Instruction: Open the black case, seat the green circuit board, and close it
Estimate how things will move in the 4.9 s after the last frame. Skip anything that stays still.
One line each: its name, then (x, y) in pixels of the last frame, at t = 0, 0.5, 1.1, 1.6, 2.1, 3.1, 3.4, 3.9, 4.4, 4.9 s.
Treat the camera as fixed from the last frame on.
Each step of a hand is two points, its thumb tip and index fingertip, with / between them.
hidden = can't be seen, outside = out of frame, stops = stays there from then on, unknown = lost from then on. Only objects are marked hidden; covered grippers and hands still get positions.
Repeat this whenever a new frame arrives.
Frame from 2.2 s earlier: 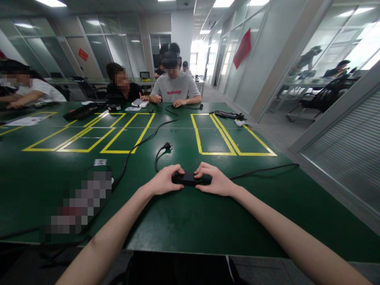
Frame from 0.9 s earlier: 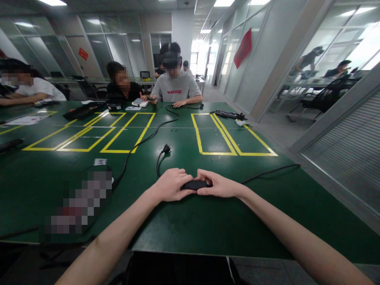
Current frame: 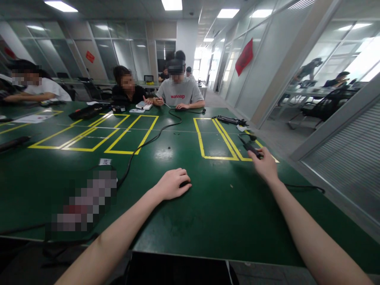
black case lid: (254, 150) (248, 155) (254, 153) (251, 155) (250, 155) (251, 155) (237, 156) (194, 187) (193, 176) (189, 170)
black case base: (253, 153) (247, 159) (246, 162) (245, 161) (244, 160) (244, 161) (230, 164) (194, 198) (194, 193) (194, 193)
green circuit board with power cord: (254, 151) (248, 157) (247, 160) (247, 159) (249, 158) (253, 159) (239, 160) (193, 193) (191, 187) (189, 183)
right hand: (247, 151)/(252, 153) (243, 159)/(248, 157) (259, 154)/(256, 156) (246, 157)/(250, 157) (242, 159)/(245, 159) (246, 159)/(253, 158) (232, 161)/(237, 160) (192, 200)/(187, 191) (194, 189)/(190, 184) (193, 186)/(188, 179)

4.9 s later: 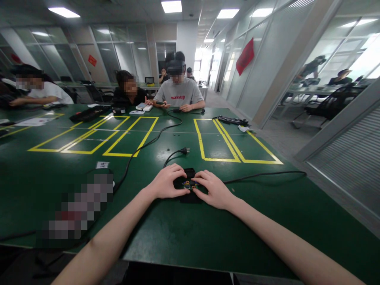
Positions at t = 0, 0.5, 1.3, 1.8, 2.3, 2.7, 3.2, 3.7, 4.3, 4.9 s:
left hand: (189, 191)/(187, 181) (178, 184)/(180, 184) (180, 179)/(179, 181) (175, 180)/(177, 180) (174, 178)/(173, 178) (173, 189)/(170, 187) (174, 185)/(172, 184) (175, 187)/(173, 186) (175, 187)/(172, 187) (174, 173)/(174, 177)
right hand: (193, 189)/(189, 182) (194, 194)/(189, 179) (195, 183)/(192, 171) (204, 182)/(204, 183) (204, 178)/(204, 180) (203, 185)/(204, 188) (205, 185)/(206, 188) (205, 186)/(208, 190) (204, 187)/(204, 191) (203, 175)/(200, 174)

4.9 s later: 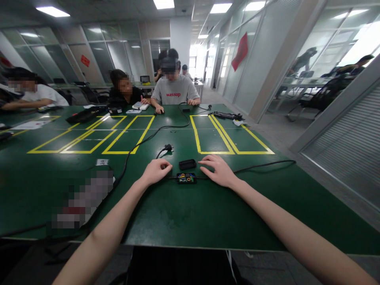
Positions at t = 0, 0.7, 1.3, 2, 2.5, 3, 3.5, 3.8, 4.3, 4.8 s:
black case lid: (188, 164) (187, 168) (186, 169) (186, 174) (186, 176) (186, 177) (187, 177) (185, 177) (186, 178) (190, 179)
left hand: (172, 168)/(172, 172) (178, 168)/(178, 168) (178, 171)/(176, 171) (182, 179)/(177, 174) (183, 186)/(182, 178) (182, 188)/(183, 179) (184, 185)/(183, 178) (184, 183)/(185, 176) (186, 185)/(185, 178) (188, 186)/(187, 179)
right hand: (200, 169)/(197, 168) (195, 168)/(194, 164) (195, 172)/(192, 165) (197, 179)/(197, 180) (195, 184)/(198, 183) (193, 187)/(192, 181) (191, 187)/(188, 178) (189, 184)/(186, 178) (188, 186)/(187, 179) (190, 188)/(191, 181)

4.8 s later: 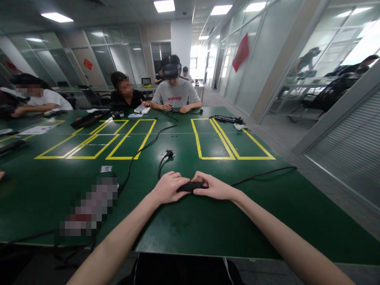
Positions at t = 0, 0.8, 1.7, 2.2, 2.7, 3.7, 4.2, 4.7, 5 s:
black case lid: (192, 185) (249, 135) (253, 153) hidden hidden (257, 150) (248, 152) (240, 154) (188, 184)
black case base: (192, 189) (247, 138) (251, 156) (251, 158) hidden (250, 156) (239, 158) (230, 159) (188, 194)
green circuit board with power cord: (192, 187) (248, 136) (252, 155) (251, 155) hidden (254, 155) (246, 156) (239, 157) (190, 190)
right hand: (192, 194)/(193, 187) (246, 137)/(251, 140) (251, 156)/(253, 153) unknown

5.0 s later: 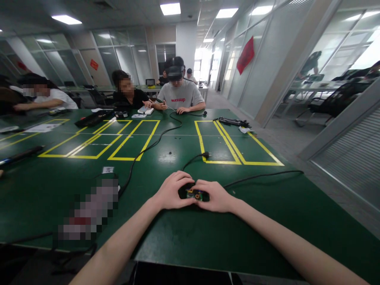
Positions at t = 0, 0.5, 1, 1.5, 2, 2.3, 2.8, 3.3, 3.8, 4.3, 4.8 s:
black case lid: (191, 188) (194, 185) (193, 176) stops
black case base: (193, 201) (193, 204) (195, 196) (195, 196) (195, 196) (195, 196) (195, 196) (195, 196) (195, 196) (195, 193) (195, 191)
green circuit board with power cord: (194, 195) (194, 190) (193, 189) (193, 188) (194, 185) (194, 184) (194, 184) (194, 190) stops
left hand: (197, 201)/(196, 186) (193, 204)/(195, 179) (194, 202)/(196, 179) (185, 186)/(188, 184) (185, 183)/(188, 182) (185, 182)/(187, 183) (181, 183)/(184, 185) (180, 190)/(182, 190) (181, 189)/(184, 190) (184, 188)/(182, 194) (183, 183)/(185, 186)
right hand: (197, 201)/(190, 192) (194, 194)/(190, 185) (194, 191)/(190, 184) (196, 192)/(192, 181) (195, 188)/(191, 179) (206, 184)/(207, 186) (209, 182)/(207, 186) (208, 189)/(207, 191) (207, 189)/(204, 190) (204, 195)/(208, 193) (204, 188)/(205, 189)

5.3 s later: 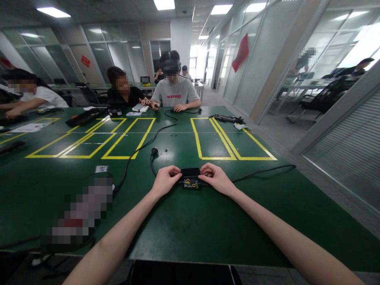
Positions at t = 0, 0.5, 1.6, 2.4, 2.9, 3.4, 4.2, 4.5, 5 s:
black case lid: (190, 172) (191, 175) (190, 182) (193, 183) (197, 184) (219, 154) (251, 154) (250, 152) hidden
black case base: (191, 188) (191, 188) (190, 186) (193, 187) (197, 188) (217, 154) (249, 156) (248, 156) (246, 157)
green circuit board with power cord: (191, 184) (191, 184) (190, 184) (193, 184) (196, 185) (218, 154) (250, 155) (249, 154) (246, 154)
left hand: (181, 175)/(182, 174) (182, 176)/(181, 175) (189, 190)/(189, 180) (192, 190)/(189, 183) (194, 190)/(193, 182) (189, 186)/(196, 175) (191, 190)/(193, 185) stops
right hand: (198, 177)/(200, 174) (199, 179)/(197, 173) (196, 189)/(192, 181) (195, 190)/(194, 183) (198, 191)/(197, 183) (223, 152)/(225, 158) (246, 156)/(253, 154) (248, 154)/(252, 154) unknown

